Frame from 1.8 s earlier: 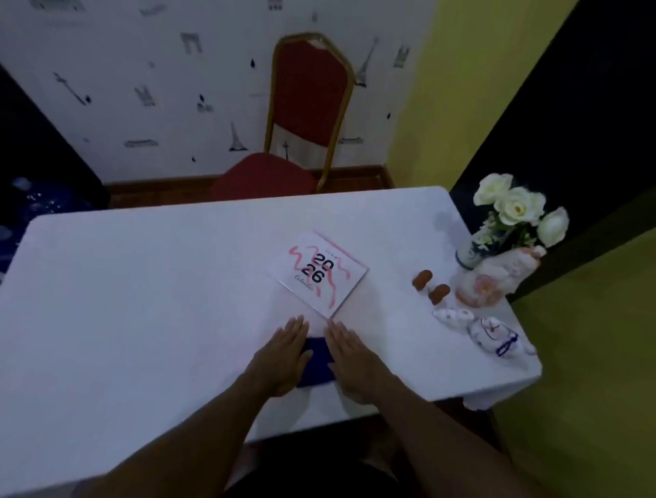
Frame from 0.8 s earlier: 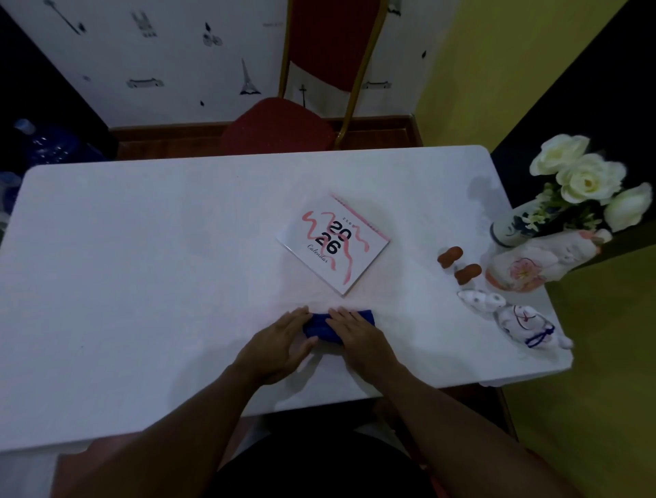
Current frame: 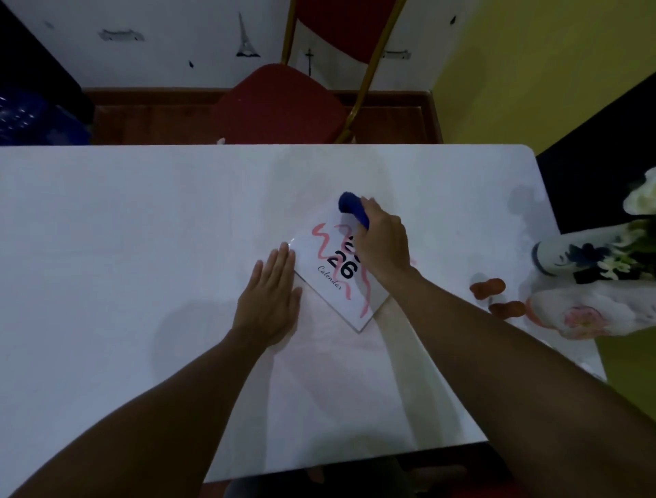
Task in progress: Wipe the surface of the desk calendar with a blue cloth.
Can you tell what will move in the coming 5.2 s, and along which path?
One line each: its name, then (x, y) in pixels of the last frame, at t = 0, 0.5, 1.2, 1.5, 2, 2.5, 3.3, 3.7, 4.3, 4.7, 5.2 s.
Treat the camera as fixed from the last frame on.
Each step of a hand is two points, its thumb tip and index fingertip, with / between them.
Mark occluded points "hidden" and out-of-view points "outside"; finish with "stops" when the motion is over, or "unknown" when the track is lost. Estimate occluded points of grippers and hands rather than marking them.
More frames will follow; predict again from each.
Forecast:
folded blue cloth: (357, 211) (339, 231) (351, 265) (344, 259) (345, 241) (362, 296) (386, 257) (369, 274) (372, 300) (383, 307) (369, 248)
right hand: (359, 221)/(363, 199) (323, 249)/(315, 218) (337, 280)/(324, 254) (331, 281)/(320, 253) (330, 253)/(319, 229) (354, 305)/(336, 282) (369, 264)/(359, 241) (361, 281)/(348, 255) (374, 312)/(356, 283) (371, 325)/(359, 296) (354, 255)/(345, 229)

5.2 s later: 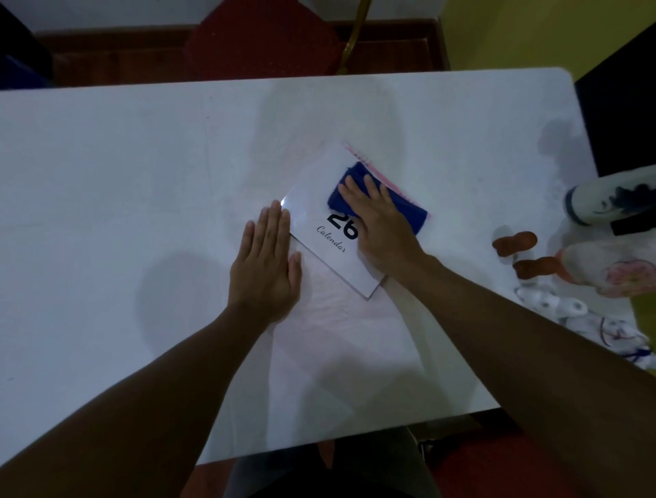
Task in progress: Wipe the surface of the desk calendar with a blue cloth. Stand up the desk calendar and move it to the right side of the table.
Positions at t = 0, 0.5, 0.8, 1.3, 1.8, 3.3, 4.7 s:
folded blue cloth: (377, 202) (349, 222) (360, 222) (359, 250) (375, 230) (353, 312) (374, 363)
left hand: (293, 252)/(278, 211) (293, 251)/(279, 212) (293, 251)/(278, 211) (293, 251)/(279, 211) (293, 253)/(279, 211) (340, 335)/(341, 303) (315, 271)/(309, 242)
right hand: (359, 212)/(348, 181) (335, 246)/(319, 215) (352, 241)/(328, 215) (351, 271)/(326, 244) (359, 246)/(347, 213) (380, 335)/(373, 307) (393, 286)/(399, 259)

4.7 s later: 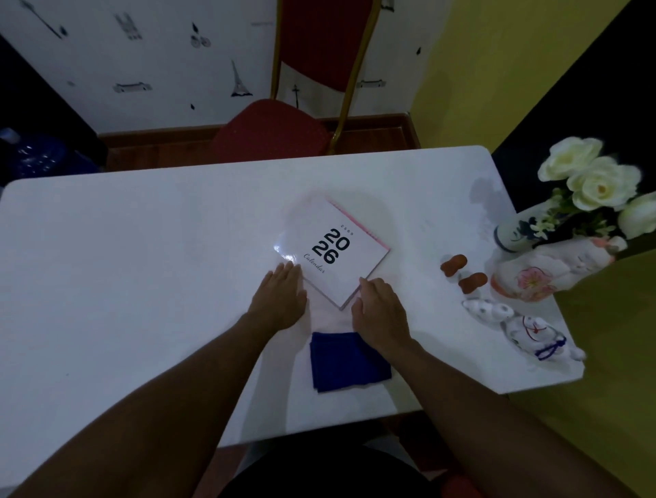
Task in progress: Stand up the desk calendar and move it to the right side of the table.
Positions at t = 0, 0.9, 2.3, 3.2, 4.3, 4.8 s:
left hand: (302, 286)/(298, 268) (295, 250)/(299, 240) (286, 260)/(286, 237) (281, 283)/(281, 254) (289, 278)/(276, 235) (311, 269)/(291, 224)
right hand: (359, 295)/(364, 277) (364, 280)/(368, 267) (369, 274)/(375, 244) (387, 278)/(375, 261) (376, 265)/(386, 229) (374, 265)/(374, 228)

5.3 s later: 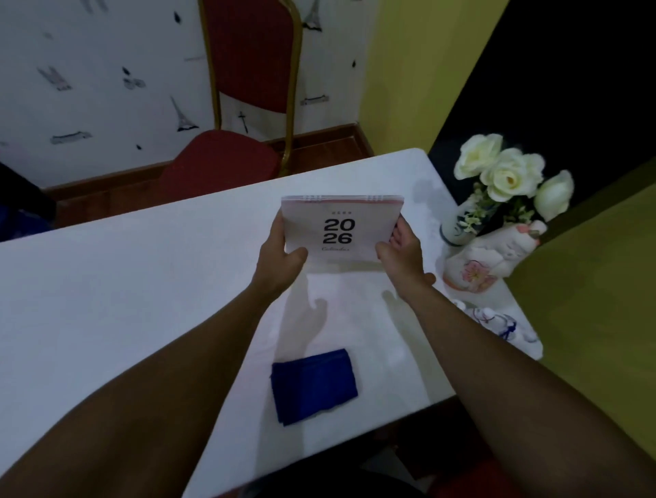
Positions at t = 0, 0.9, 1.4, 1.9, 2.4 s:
white 2026 desk calendar: (339, 230) (393, 225) (395, 225) (404, 222) (405, 223)
left hand: (302, 254)/(291, 207) (358, 229)/(355, 192) (354, 235)/(354, 199) (365, 230)/(366, 194) (370, 229)/(362, 194)
right hand: (379, 255)/(377, 216) (423, 264)/(432, 227) (426, 267)/(433, 233) (429, 264)/(441, 233) (433, 264)/(441, 230)

